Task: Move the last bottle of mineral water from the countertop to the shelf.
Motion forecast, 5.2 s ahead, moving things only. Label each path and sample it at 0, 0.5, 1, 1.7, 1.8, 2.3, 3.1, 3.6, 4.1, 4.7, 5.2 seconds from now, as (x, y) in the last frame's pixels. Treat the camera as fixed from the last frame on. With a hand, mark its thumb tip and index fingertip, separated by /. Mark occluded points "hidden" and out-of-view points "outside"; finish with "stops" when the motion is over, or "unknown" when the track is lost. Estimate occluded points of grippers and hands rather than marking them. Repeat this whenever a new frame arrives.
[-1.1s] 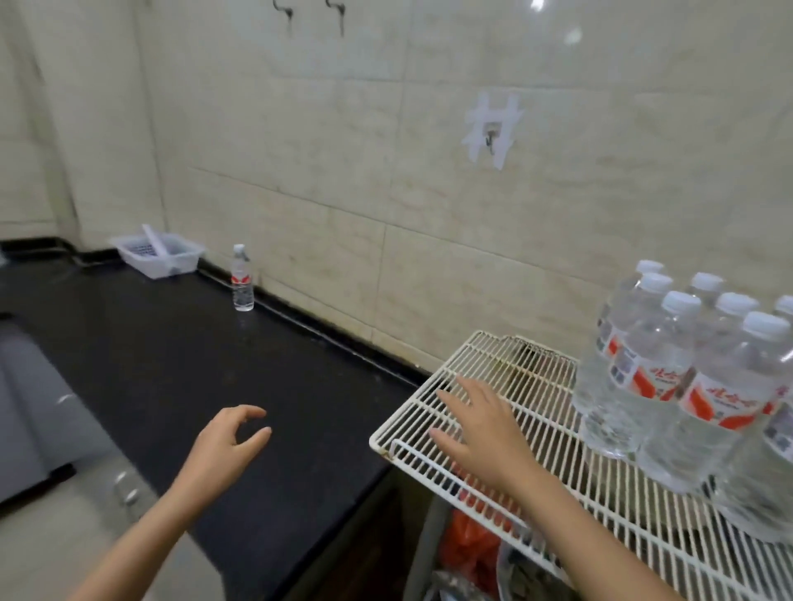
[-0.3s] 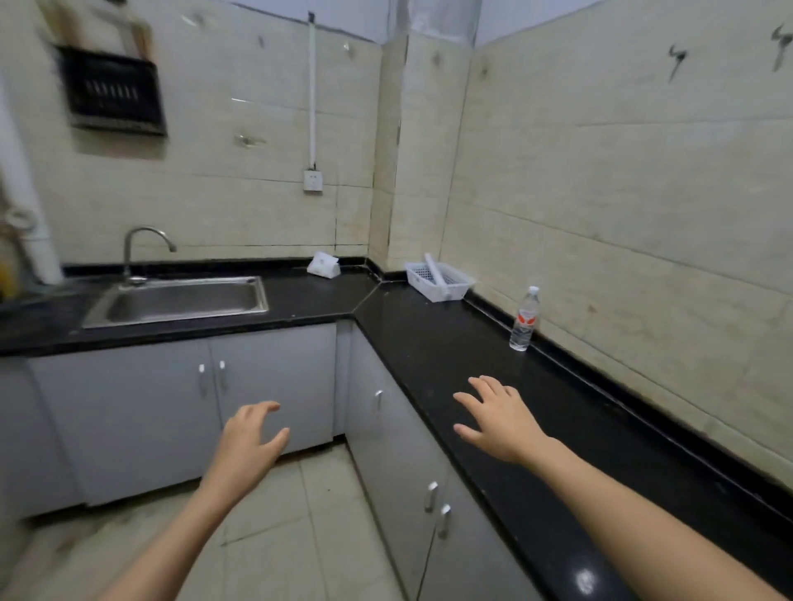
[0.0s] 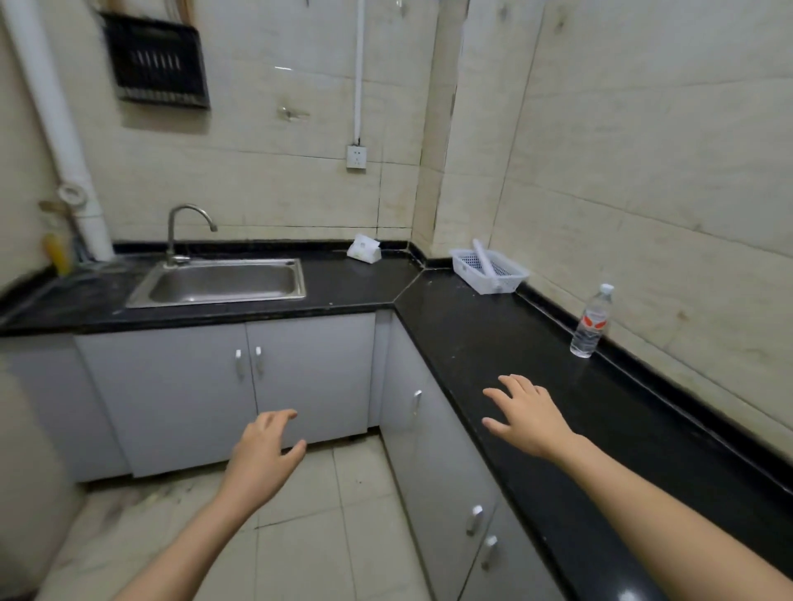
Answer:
clear water bottle with white cap and red label: (592, 322) (592, 322) (592, 322) (593, 321) (594, 322) (579, 322) (647, 449) outside hidden hidden hidden
left hand: (304, 437)/(293, 408) (421, 330)/(412, 313) (502, 330)/(501, 320) (512, 325)/(501, 342) (511, 329)/(500, 343) (512, 329)/(498, 344) (631, 424)/(654, 412) outside unknown
right hand: (482, 415)/(483, 384) (516, 345)/(526, 338) (564, 336)/(579, 338) (578, 313)/(610, 318) (581, 311)/(611, 315) (566, 305)/(598, 318) (618, 415)/(699, 446) outside unknown

